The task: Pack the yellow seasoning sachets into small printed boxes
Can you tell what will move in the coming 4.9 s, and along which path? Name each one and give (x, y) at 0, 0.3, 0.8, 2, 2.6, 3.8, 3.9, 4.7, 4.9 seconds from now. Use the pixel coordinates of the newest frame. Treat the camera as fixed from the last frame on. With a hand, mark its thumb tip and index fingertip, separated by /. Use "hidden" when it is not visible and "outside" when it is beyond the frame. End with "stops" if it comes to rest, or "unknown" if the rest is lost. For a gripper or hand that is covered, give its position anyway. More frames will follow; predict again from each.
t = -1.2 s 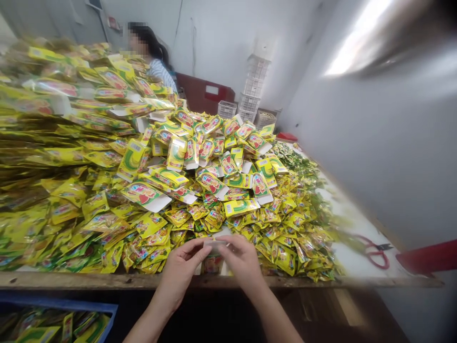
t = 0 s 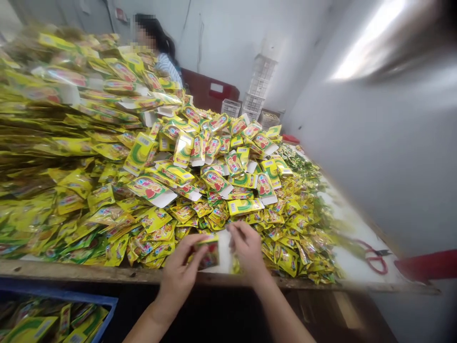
small yellow printed box: (154, 191) (154, 191) (154, 191) (222, 236) (219, 247) (224, 253) (225, 255) hidden hidden
small yellow printed box: (246, 206) (246, 206) (246, 206) (246, 206) (246, 206) (246, 206) (246, 206) (222, 234) (221, 243)
right hand: (228, 230)/(223, 230) (214, 221)/(218, 217) (213, 210)/(210, 204) (235, 228)/(231, 222) (222, 244)/(223, 250) (229, 245)/(227, 242) (230, 247)/(227, 243) (227, 230)/(225, 220) (240, 236)/(232, 224)

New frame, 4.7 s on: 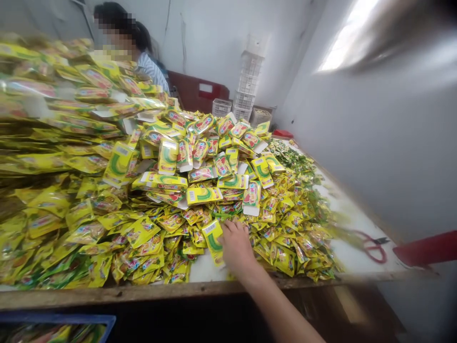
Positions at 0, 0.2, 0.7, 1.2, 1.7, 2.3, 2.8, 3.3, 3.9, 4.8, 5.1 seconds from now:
small yellow printed box: (214, 240) (213, 250) (219, 260) (177, 248) (182, 253) (184, 255) (215, 257) (208, 251) (214, 255) (207, 259) (208, 264)
bunch of yellow seasoning sachets: hidden hidden hidden hidden (227, 229) (217, 258) (228, 242) (225, 229) (223, 243) hidden hidden
right hand: (220, 235)/(218, 225) (234, 241)/(225, 229) (248, 235)/(240, 229) (223, 222)/(224, 214) (226, 231)/(225, 225) (218, 259)/(219, 251) (229, 244)/(223, 234) (223, 235)/(223, 230) (229, 245)/(222, 243) (210, 261)/(207, 265) (221, 261)/(224, 252)

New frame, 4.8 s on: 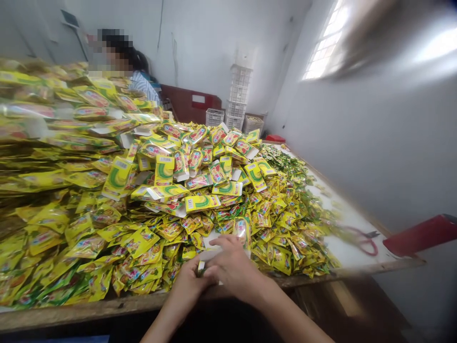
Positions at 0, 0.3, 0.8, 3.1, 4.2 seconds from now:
small yellow printed box: (241, 233) (241, 233) (241, 233) (183, 289) (177, 254)
left hand: (222, 270)/(222, 253) (217, 271)/(221, 257) (201, 255)/(210, 248) (179, 295)/(178, 278) (179, 255)/(180, 245)
right hand: (211, 263)/(208, 267) (222, 263)/(224, 255) (216, 249)/(213, 255) (201, 279)/(189, 272) (211, 253)/(217, 248)

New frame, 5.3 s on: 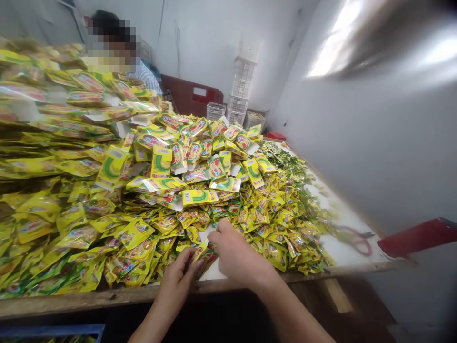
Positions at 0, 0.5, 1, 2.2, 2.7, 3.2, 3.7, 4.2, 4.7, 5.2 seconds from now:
small yellow printed box: (203, 253) (211, 254) (208, 256) (214, 266) (212, 259) hidden hidden hidden hidden hidden
small yellow printed box: (200, 197) (200, 197) (200, 197) (200, 197) (200, 197) (200, 197) (200, 197) (192, 194) (174, 253) (175, 257)
bunch of yellow seasoning sachets: hidden hidden hidden hidden hidden hidden hidden (210, 237) (208, 252) (197, 267)
left hand: (205, 259)/(205, 255) (217, 258)/(219, 242) (204, 248)/(203, 234) (208, 270)/(216, 259) (206, 262)/(215, 252) unknown
right hand: (221, 252)/(211, 249) (222, 251)/(217, 249) (212, 243)/(210, 238) (220, 265)/(215, 262) (218, 255)/(215, 255) (218, 210)/(225, 210) (223, 223)/(218, 221) (208, 247)/(216, 230) (208, 255)/(210, 241) (197, 275)/(198, 260)

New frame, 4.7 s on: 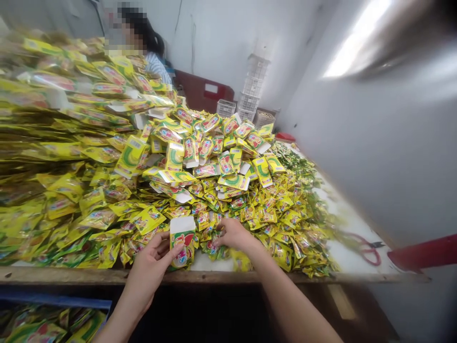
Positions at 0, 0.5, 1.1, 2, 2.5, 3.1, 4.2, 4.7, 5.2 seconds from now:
small yellow printed box: (182, 242) (183, 245) (210, 245) (212, 244) (211, 252) (209, 252) (210, 252) hidden hidden
bunch of yellow seasoning sachets: (213, 244) (202, 257) (221, 230) hidden hidden hidden hidden hidden hidden
left hand: (183, 243)/(180, 232) (182, 248)/(179, 238) (211, 246)/(212, 241) (218, 250)/(219, 238) (207, 245)/(215, 239) (204, 244)/(206, 236) (208, 260)/(216, 249) unknown
right hand: (213, 247)/(215, 234) (202, 264)/(203, 250) (225, 228)/(223, 221) (220, 240)/(215, 238) (221, 245)/(221, 239) (215, 243)/(210, 239) (236, 211)/(235, 214) (230, 217)/(237, 213) (210, 247)/(217, 233)

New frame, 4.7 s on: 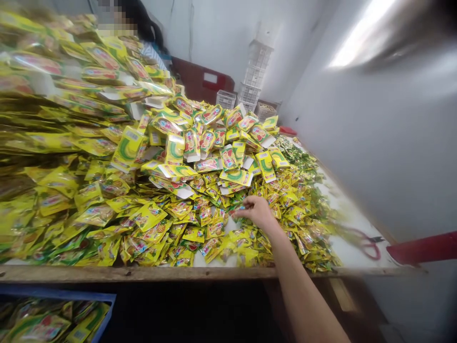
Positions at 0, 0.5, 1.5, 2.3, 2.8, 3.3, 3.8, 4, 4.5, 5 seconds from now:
small yellow printed box: hidden hidden (205, 211) (239, 218) (230, 240) (225, 247) (227, 252) (227, 254) (229, 246) (233, 248)
bunch of yellow seasoning sachets: hidden (212, 242) (243, 233) (259, 206) (234, 233) hidden hidden hidden hidden hidden
right hand: (232, 213)/(240, 209) (212, 243)/(220, 229) (240, 237)/(243, 228) (261, 208)/(262, 202) (239, 243)/(232, 237) (227, 248)/(228, 254) (238, 245)/(233, 244) (237, 252)/(234, 245) (234, 231)/(231, 231) (237, 248)/(236, 243)

